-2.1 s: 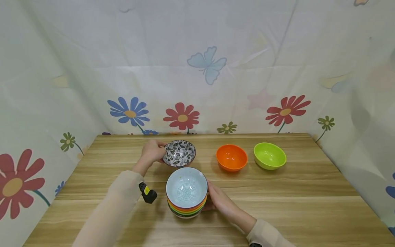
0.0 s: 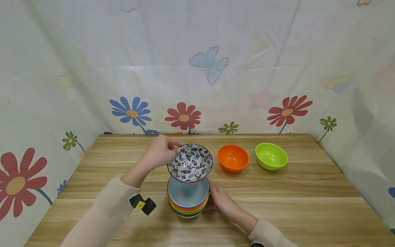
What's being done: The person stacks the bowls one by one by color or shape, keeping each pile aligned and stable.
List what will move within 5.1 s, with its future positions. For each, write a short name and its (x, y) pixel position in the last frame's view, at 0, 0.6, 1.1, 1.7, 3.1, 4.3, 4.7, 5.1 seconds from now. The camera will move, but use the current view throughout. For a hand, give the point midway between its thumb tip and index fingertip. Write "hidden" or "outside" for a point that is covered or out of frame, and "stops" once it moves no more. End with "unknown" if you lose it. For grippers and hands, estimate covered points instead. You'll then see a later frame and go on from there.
black and white floral bowl: (190, 163) (190, 176) (189, 180) (188, 183) stops
left hand: (183, 148) (184, 159) (184, 164) (184, 165) (186, 165) (181, 161) (173, 165) (173, 167)

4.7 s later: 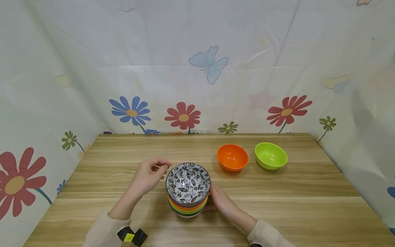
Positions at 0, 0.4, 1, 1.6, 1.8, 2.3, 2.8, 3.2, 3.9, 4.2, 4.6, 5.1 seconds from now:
left hand: (173, 164) (173, 167) (173, 172) (175, 175) (175, 176) stops
right hand: (205, 180) (205, 180) (206, 180) (206, 180) (206, 180) (206, 179) (206, 179) (206, 179) (208, 178) (208, 176) (209, 176) (211, 170)

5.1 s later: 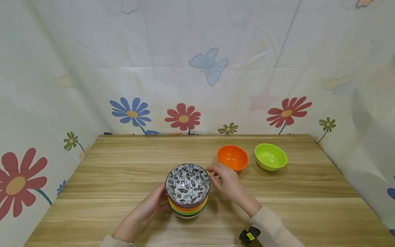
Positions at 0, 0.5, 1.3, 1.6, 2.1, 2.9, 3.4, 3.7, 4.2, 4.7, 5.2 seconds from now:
right hand: (211, 171) (221, 161) (229, 154) (232, 151) (237, 150) (242, 149) (244, 150) stops

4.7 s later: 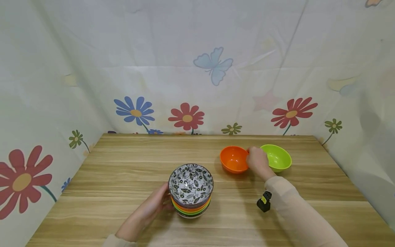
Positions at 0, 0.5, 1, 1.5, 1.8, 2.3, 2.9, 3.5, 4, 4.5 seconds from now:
orange plastic bowl: (235, 160) (235, 161) (233, 162) (233, 162) (232, 161) (232, 160) (228, 160) (223, 160) (219, 160) (210, 162)
right hand: (250, 153) (249, 153) (246, 152) (244, 150) (243, 149) (241, 146) (237, 145) (233, 143) (227, 142) (219, 143)

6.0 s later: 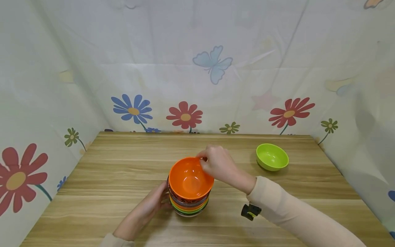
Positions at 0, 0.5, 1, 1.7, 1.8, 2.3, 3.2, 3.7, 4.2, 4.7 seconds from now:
right hand: (202, 158) (201, 159) (200, 159) (199, 160) (199, 160) (198, 160) (198, 156) (209, 155) (221, 154) (235, 152)

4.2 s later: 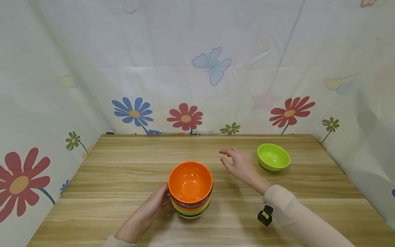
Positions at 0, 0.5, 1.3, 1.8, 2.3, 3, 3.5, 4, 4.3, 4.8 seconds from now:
right hand: (222, 154) (236, 153) (258, 150) (267, 151) (275, 151) (283, 152) (286, 159) stops

